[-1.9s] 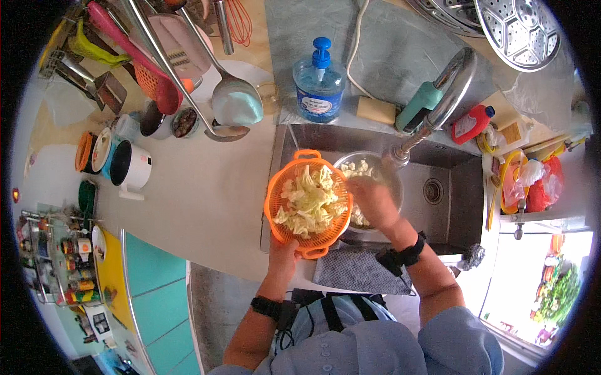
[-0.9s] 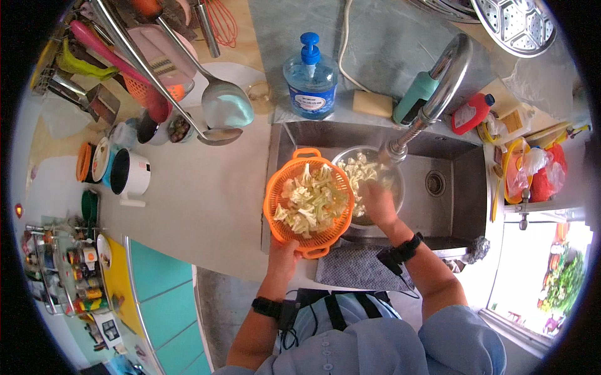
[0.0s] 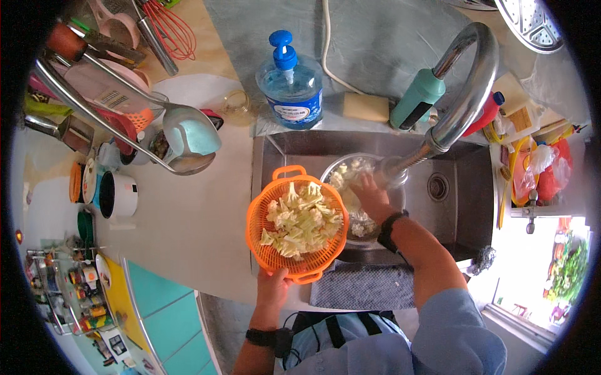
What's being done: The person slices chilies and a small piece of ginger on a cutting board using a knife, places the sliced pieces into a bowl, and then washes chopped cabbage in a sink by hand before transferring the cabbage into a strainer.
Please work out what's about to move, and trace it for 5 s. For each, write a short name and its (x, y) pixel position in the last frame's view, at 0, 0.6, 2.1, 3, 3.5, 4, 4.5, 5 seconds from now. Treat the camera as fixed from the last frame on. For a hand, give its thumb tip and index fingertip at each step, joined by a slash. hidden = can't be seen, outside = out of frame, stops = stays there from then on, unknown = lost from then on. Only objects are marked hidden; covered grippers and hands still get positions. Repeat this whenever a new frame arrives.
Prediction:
right hand: (363, 198)/(351, 183) (354, 199)/(361, 174) (308, 247)/(292, 223) (333, 214)/(326, 191) (360, 209)/(358, 196) (336, 240)/(336, 217) (383, 188)/(384, 182) (336, 196)/(337, 180)

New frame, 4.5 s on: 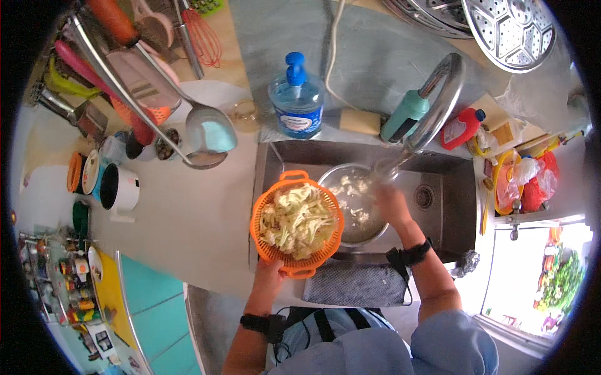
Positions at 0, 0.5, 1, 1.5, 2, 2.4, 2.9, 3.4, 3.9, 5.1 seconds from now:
right hand: (373, 195)/(374, 190) (329, 202)/(330, 189) (324, 230)/(321, 219) (352, 229)/(345, 211) (332, 226)/(328, 214) (366, 194)/(365, 197) (319, 207)/(310, 208) (357, 204)/(361, 193) (284, 254)/(276, 224) (333, 212)/(331, 208)

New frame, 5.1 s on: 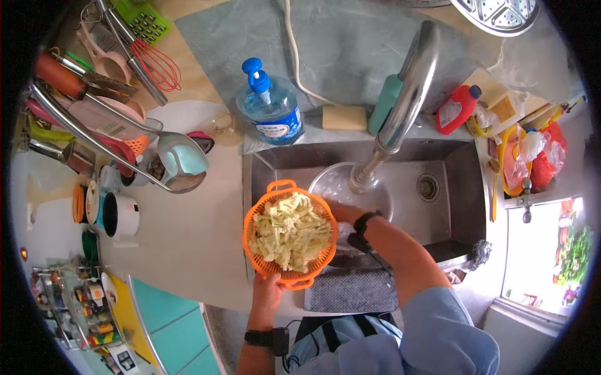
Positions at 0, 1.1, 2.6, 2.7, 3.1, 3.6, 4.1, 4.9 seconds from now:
orange plastic colander: (290, 234) (290, 233) (288, 231) (288, 231) (291, 191) (304, 184) (295, 199) (326, 211)
stainless steel bowl: (350, 204) (339, 197) stops
chopped pale cabbage pieces: (290, 232) (292, 228) (286, 224) (286, 223) (308, 195) (338, 198) stops
left hand: (277, 273)/(273, 258) (279, 272)/(278, 256) (276, 270)/(273, 253) (276, 270)/(272, 252) (281, 229)/(253, 207) (293, 220)/(269, 196) (280, 226)/(263, 209) (311, 237)/(306, 224)
right hand: (333, 214)/(331, 210) (365, 213)/(370, 214) (369, 211)/(377, 211) (370, 211)/(381, 207) (384, 220)/(390, 213) (396, 226)/(400, 221) (416, 161)/(426, 132) (349, 173)/(337, 178)

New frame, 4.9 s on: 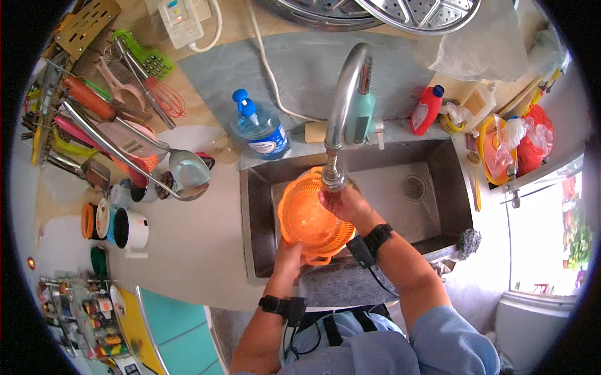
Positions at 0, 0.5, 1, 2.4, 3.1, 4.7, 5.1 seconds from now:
orange plastic colander: (316, 216) (317, 218) (326, 216) (383, 213) (401, 233) (226, 241) (226, 241)
left hand: (303, 239)/(298, 228) (304, 241)/(299, 228) (305, 237)/(307, 227) (287, 252)/(289, 246) (277, 257)/(278, 247) (229, 287)/(235, 286) (312, 272)/(310, 273)
right hand: (332, 179)/(322, 184) (320, 172)/(319, 178) (397, 191)/(393, 190) (412, 222)/(411, 197) (426, 245)/(422, 237) (382, 203)/(385, 204) (378, 266)/(384, 260)

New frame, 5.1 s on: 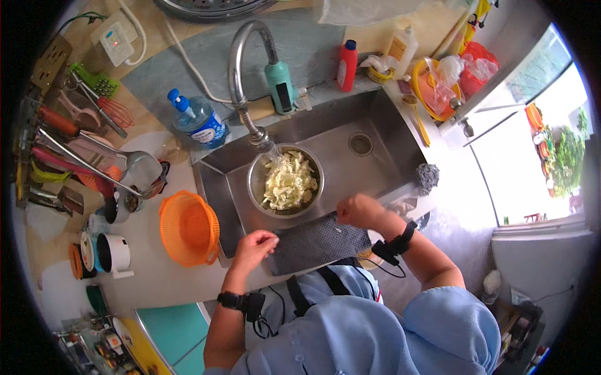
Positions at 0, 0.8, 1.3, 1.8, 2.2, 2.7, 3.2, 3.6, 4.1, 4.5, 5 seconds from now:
left hand: (275, 240)/(274, 242) (288, 256)/(290, 233) (287, 263)/(290, 232) (286, 263)/(288, 222) (292, 264)/(288, 220) (297, 266)/(293, 223) (302, 268)/(298, 225) stops
right hand: (339, 221)/(343, 214) (358, 189)/(363, 189) (331, 224)/(339, 214) (326, 221)/(329, 211) (325, 220)/(328, 208) (327, 222)/(332, 212) (333, 224)/(343, 213) stops

